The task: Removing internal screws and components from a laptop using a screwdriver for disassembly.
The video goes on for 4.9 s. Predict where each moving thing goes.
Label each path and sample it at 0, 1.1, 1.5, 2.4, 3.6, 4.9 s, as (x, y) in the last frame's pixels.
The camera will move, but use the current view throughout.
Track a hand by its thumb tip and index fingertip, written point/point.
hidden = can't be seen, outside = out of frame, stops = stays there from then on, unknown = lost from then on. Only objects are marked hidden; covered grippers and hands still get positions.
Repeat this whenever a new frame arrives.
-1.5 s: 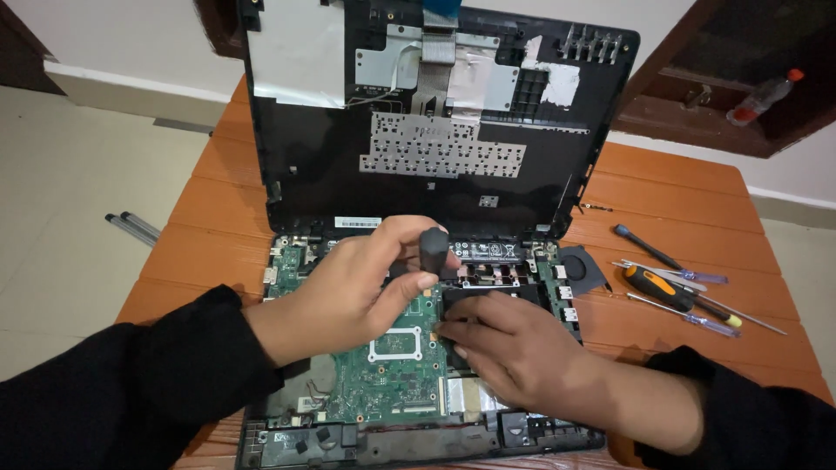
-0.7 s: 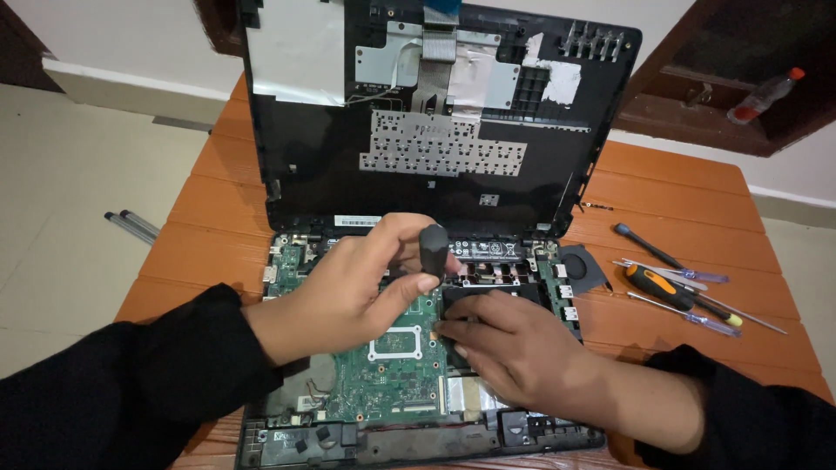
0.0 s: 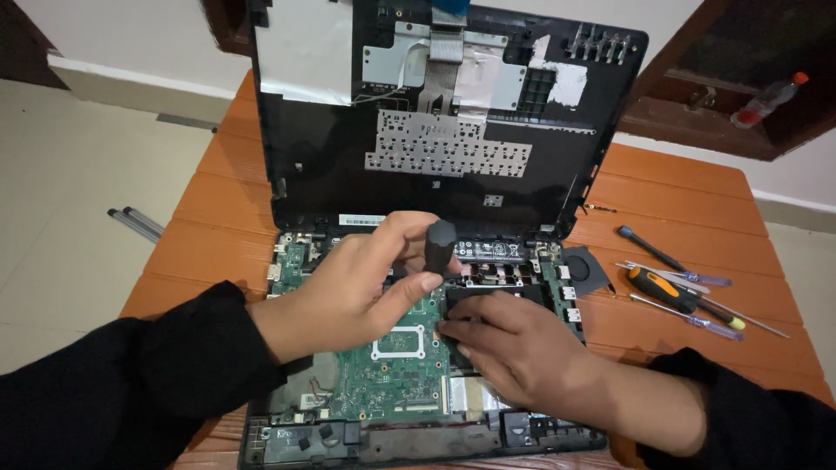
black-handled screwdriver: (438, 256) (441, 260) (455, 272) (464, 271) (443, 260) (442, 269)
left hand: (435, 280)/(447, 229) (438, 285)/(449, 233) (446, 297)/(460, 252) (452, 293)/(472, 250) (437, 285)/(450, 235) (441, 297)/(451, 246)

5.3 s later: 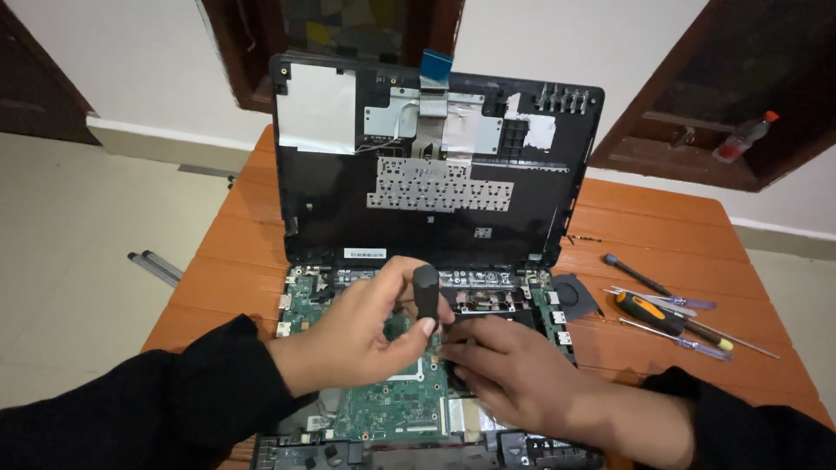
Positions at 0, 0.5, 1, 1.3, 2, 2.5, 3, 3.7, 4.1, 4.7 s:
black-handled screwdriver: (426, 299) (415, 271) (411, 265) (411, 262) (395, 264) (398, 266) (392, 261) (393, 256) (378, 265) (408, 266)
left hand: (431, 324)/(442, 291) (422, 294)/(426, 263) (420, 286)/(422, 257) (420, 284)/(421, 253) (401, 287)/(399, 250) (405, 289)/(404, 251) (396, 281)/(406, 248) (398, 278)/(402, 226) (393, 269)/(387, 248) (401, 279)/(383, 281)

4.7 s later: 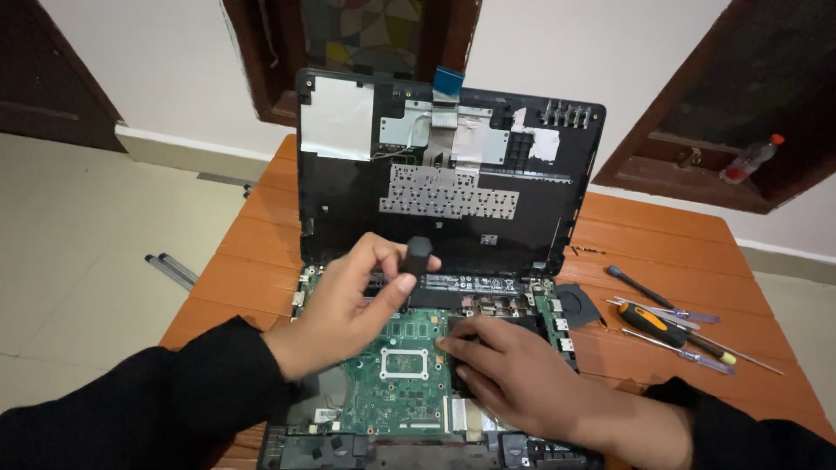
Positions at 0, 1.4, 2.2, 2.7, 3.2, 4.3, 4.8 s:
black-handled screwdriver: (415, 264) (410, 261) (398, 270) (417, 270) (398, 279) (374, 269) (391, 269)
left hand: (408, 275)/(391, 278) (405, 276)/(416, 214) (388, 257)/(415, 255) (413, 282)/(391, 272) (411, 293)/(417, 259) (389, 270)/(357, 260) (385, 263)/(396, 246)

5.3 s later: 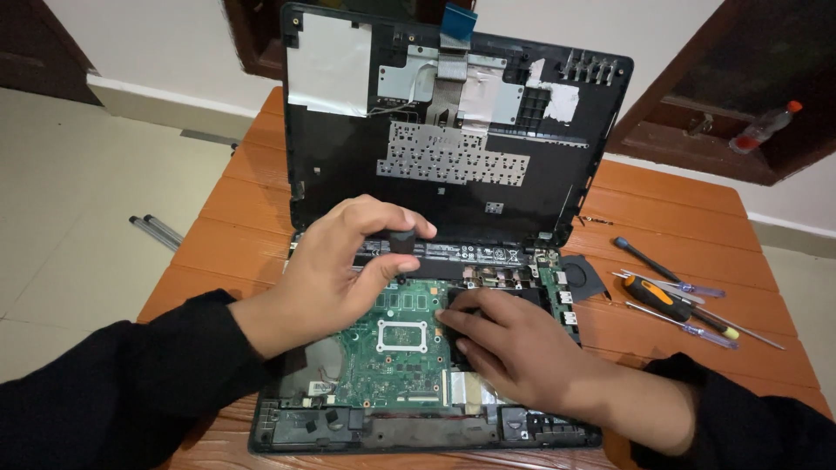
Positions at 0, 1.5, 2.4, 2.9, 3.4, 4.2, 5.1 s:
black-handled screwdriver: (402, 245) (391, 247) (457, 310) (491, 287) (484, 294) (486, 310) (490, 322)
left hand: (413, 257)/(410, 225) (398, 258)/(419, 213) (453, 327)/(469, 277) (417, 271)/(437, 234) (414, 257)/(435, 236) stops
right hand: (463, 343)/(436, 316) (463, 345)/(437, 316) (440, 329)/(431, 298) (453, 319)/(450, 307) (452, 326)/(445, 302) (447, 336)/(442, 323) (445, 339)/(443, 321)

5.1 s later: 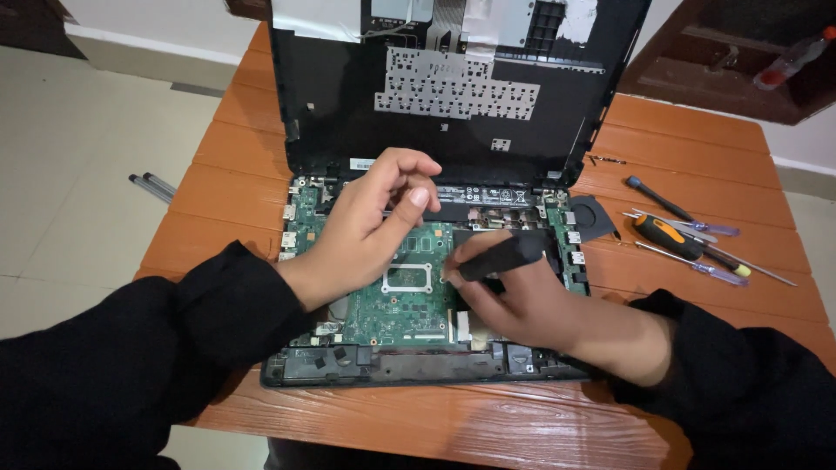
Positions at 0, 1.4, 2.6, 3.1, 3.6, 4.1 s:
black-handled screwdriver: (496, 258) (489, 248) (492, 250) (494, 248) (487, 251) (495, 214)
right hand: (451, 277)/(448, 258) (447, 270)/(445, 252) (446, 273)/(443, 263) (448, 270)/(446, 256) (445, 272)/(442, 257) (451, 257)/(455, 245)

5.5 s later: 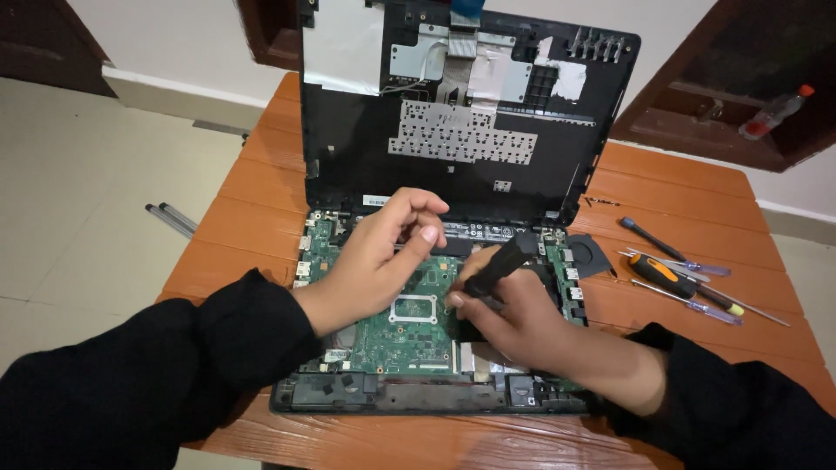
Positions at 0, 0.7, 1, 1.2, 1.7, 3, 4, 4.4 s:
black-handled screwdriver: (498, 266) (504, 263) (498, 263) (495, 264) (498, 257) (458, 276) (437, 261) (440, 269)
left hand: (431, 226)/(446, 210) (432, 226)/(447, 209) (432, 226)/(447, 209) (432, 226)/(448, 208) (433, 226)/(448, 209) (457, 280)/(483, 227) (439, 270)/(464, 217) (444, 275)/(474, 227)
right hand: (450, 293)/(454, 302) (455, 289)/(457, 301) (450, 292)/(453, 300) (450, 293)/(455, 301) (453, 294)/(457, 295) (456, 315)/(447, 304) (447, 309)/(433, 287) (441, 310)/(434, 300)

